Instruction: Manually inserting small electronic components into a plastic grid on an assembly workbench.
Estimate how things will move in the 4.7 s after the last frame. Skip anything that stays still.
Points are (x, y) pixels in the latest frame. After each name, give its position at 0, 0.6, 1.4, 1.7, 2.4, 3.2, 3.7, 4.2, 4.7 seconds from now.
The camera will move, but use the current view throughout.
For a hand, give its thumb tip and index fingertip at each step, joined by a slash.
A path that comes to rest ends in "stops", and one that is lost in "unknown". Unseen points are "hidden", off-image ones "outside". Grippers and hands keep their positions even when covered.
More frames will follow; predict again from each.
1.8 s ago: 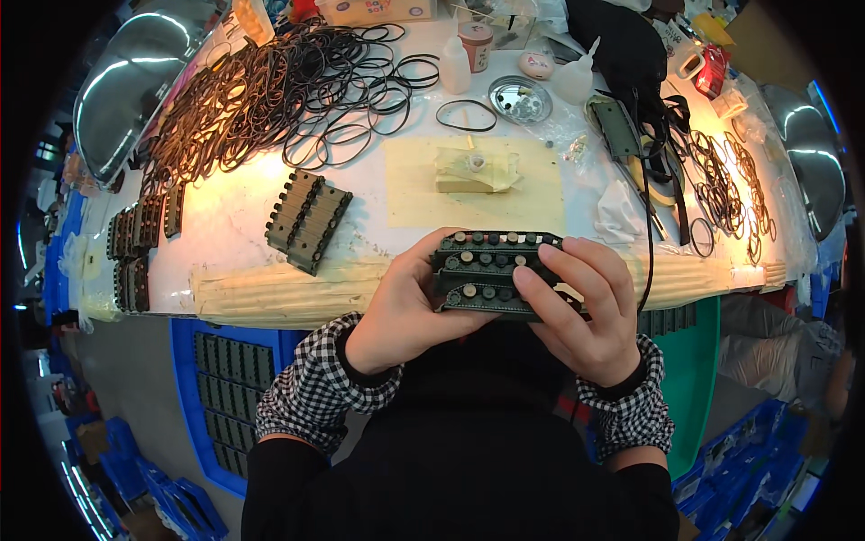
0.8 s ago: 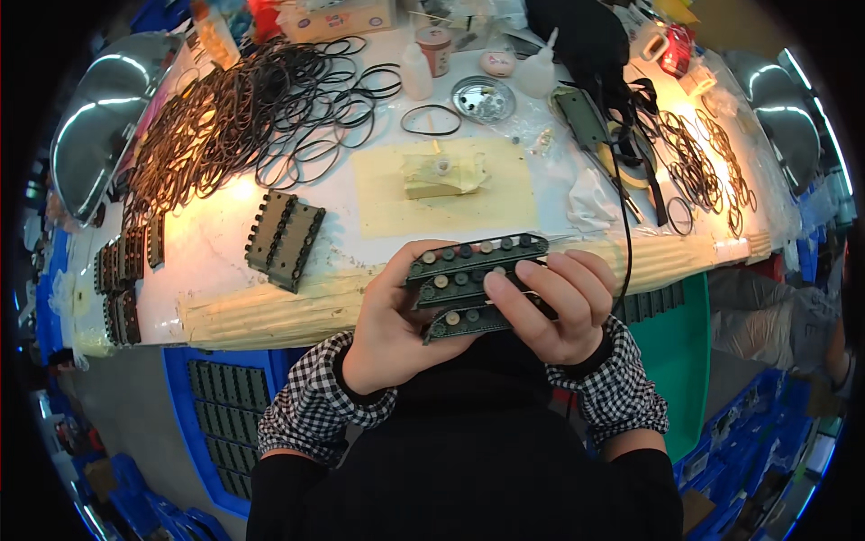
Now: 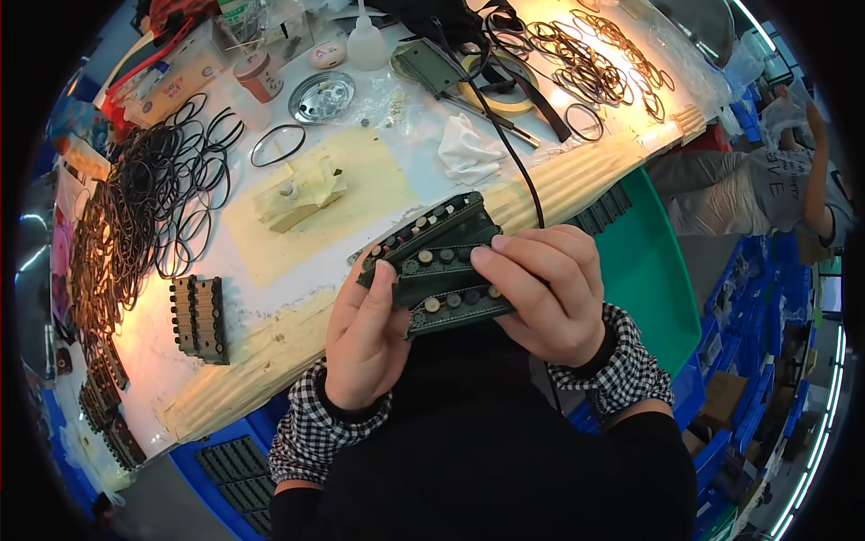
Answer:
dark green plastic track chassis: (453, 287) (656, 194) (596, 277) (584, 279) (582, 281) stops
dark green plastic track chassis: (426, 234) (405, 267) (384, 266) (390, 270) (507, 270) (598, 272) stops
left hand: (371, 266)/(406, 230) (344, 284)/(382, 246) (337, 278)/(368, 246) (341, 281)/(370, 246) (480, 277)/(499, 246) (461, 322)/(476, 266) unknown
right hand: (497, 284)/(478, 253) (637, 226)/(642, 203) (588, 290)/(604, 275) (590, 283)/(596, 269) (556, 281)/(548, 222) (608, 286)/(613, 273) (596, 306)/(590, 297) (615, 315)/(621, 308) (612, 300)/(616, 301)

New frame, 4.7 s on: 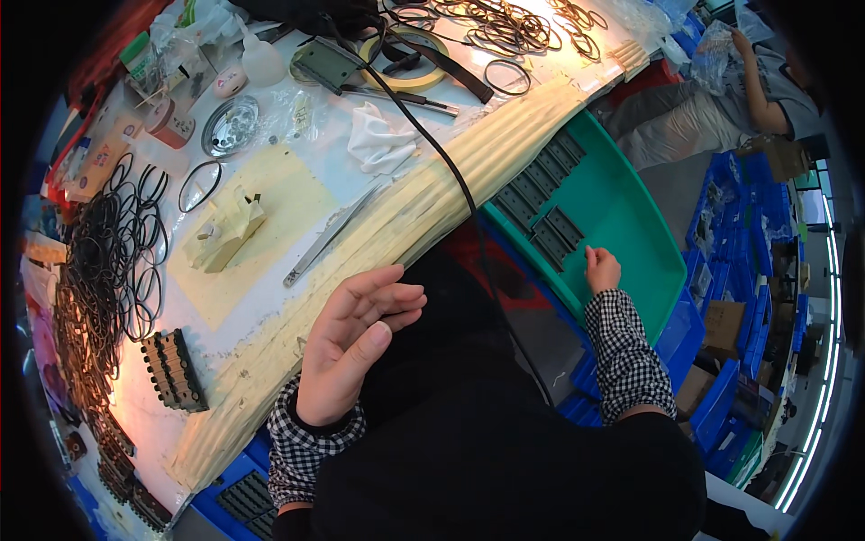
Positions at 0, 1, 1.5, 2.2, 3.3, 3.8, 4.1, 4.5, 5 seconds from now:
left hand: (384, 328)/(394, 268) (315, 365)/(327, 393) (256, 396)/(242, 398) (125, 417)/(120, 432) (118, 439)/(106, 447) (110, 440)/(105, 444) (120, 440)/(106, 442) stops
right hand: (587, 254)/(591, 255) (638, 159)/(620, 182) (387, 305)/(390, 276) (339, 329)/(332, 312) (344, 310)/(337, 302) (346, 311)/(339, 300) unknown

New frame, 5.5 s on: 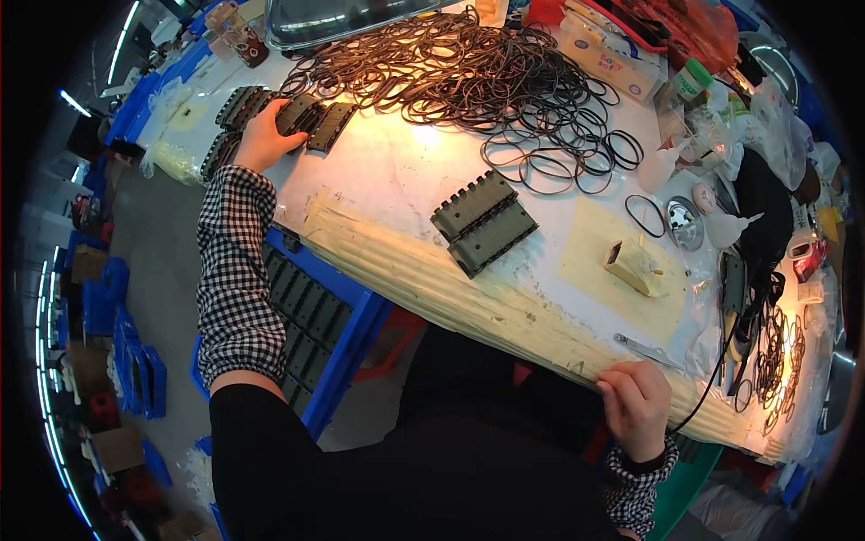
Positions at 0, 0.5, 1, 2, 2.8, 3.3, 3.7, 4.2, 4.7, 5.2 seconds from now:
stack of dark green plastic track chassis: (297, 114) (450, 225) (590, 330) (599, 303) (579, 269) (583, 277) (580, 275) (584, 282) (581, 278) (579, 275)
left hand: (301, 134)/(286, 103) (423, 256)/(460, 174) (552, 367)/(630, 255) (583, 329)/(609, 268) (569, 293)/(581, 233) (574, 300)/(588, 241) (572, 298)/(583, 239) (573, 305)/(584, 249) (569, 299)/(581, 244) (569, 296)/(580, 241)

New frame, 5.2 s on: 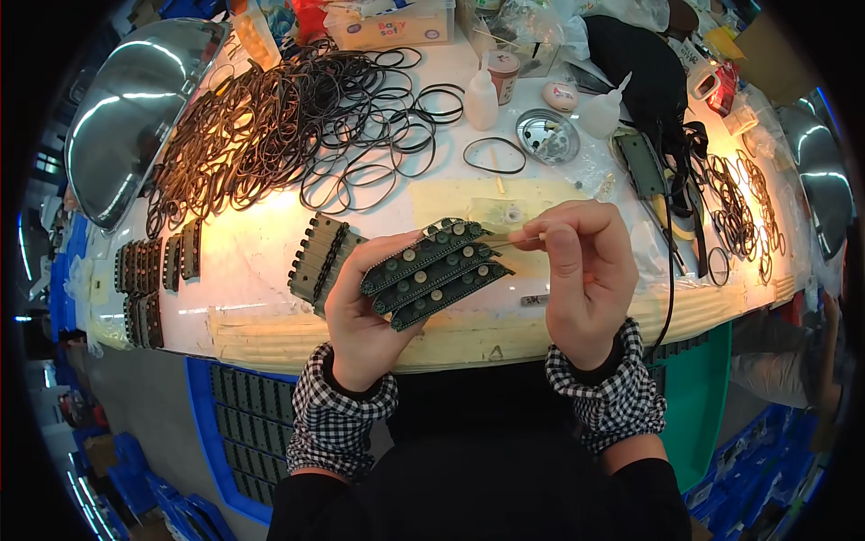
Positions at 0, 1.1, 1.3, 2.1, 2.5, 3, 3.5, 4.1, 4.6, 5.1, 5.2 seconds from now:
thin glue applicator needle: (511, 242) (524, 238) (510, 254) (531, 210) (483, 225) (492, 222) (519, 248) (479, 246) (519, 209) (489, 256) (488, 256)
right hand: (550, 225)/(549, 225) (562, 225)/(567, 231) (544, 234)/(540, 241) (546, 214)/(561, 211) (508, 219)/(506, 219) (528, 209)/(532, 207) (539, 232)/(550, 232) (490, 248)/(503, 244) (545, 209)/(554, 210) (511, 259)/(516, 252) (508, 259)/(514, 251)

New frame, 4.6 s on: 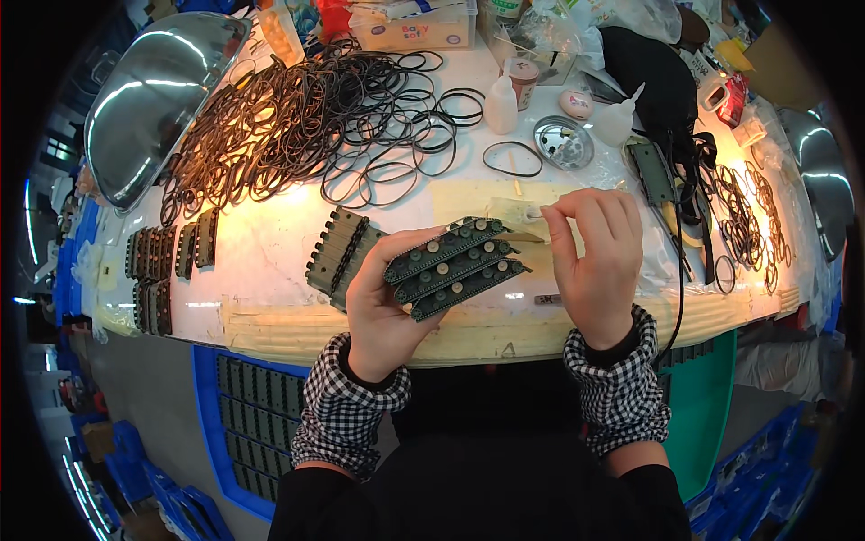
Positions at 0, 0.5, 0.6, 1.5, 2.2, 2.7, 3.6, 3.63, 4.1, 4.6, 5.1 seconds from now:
thin glue applicator needle: (535, 210) (507, 253) (507, 253) (529, 227) (477, 232) (550, 204) (472, 250) (472, 250) (545, 225) (503, 270) (476, 277)
right hand: (560, 211)/(569, 212) (528, 256)/(533, 249) (525, 256)/(531, 249) (548, 230)/(560, 229) (493, 231)/(505, 229) (569, 199)/(582, 202) (481, 253)/(496, 252) (480, 254)/(495, 253) (559, 215)/(569, 216) (520, 258)/(533, 257) (489, 264)/(500, 261)

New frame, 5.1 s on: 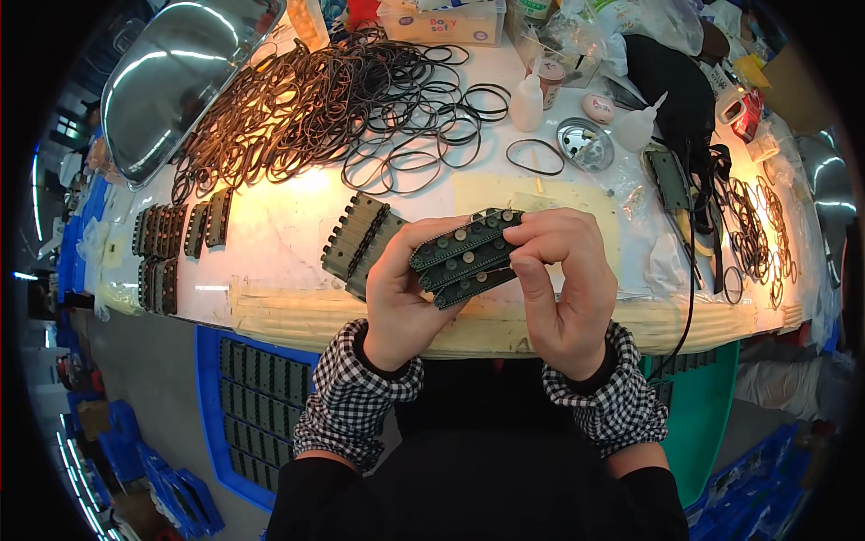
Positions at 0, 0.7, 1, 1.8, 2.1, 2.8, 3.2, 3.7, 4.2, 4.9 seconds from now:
stack of dark green plastic track chassis: (468, 257) (498, 277) (514, 293) (525, 295) (516, 291) (518, 291) (520, 290) (506, 291) (521, 292) (512, 299)
thin glue applicator needle: (500, 268) (568, 225) (531, 258) (563, 211) (543, 277) (556, 252) (575, 212) (520, 290) (573, 210) (511, 264)
left hand: (480, 283)/(465, 224) (499, 305)/(495, 243) (523, 320)/(522, 260) (520, 320)/(522, 264) (519, 316)/(517, 260) (518, 314)/(517, 259) (515, 316)/(516, 260) (518, 315)/(515, 257) (518, 319)/(519, 260) (520, 323)/(518, 267)
right hand: (514, 255)/(525, 253) (586, 220)/(598, 220) (546, 246)/(552, 243) (590, 201)/(599, 201) (556, 263)/(569, 261) (566, 249)/(581, 246) (594, 211)/(604, 214) (529, 280)/(542, 277) (599, 204)/(607, 203) (528, 249)/(529, 246)

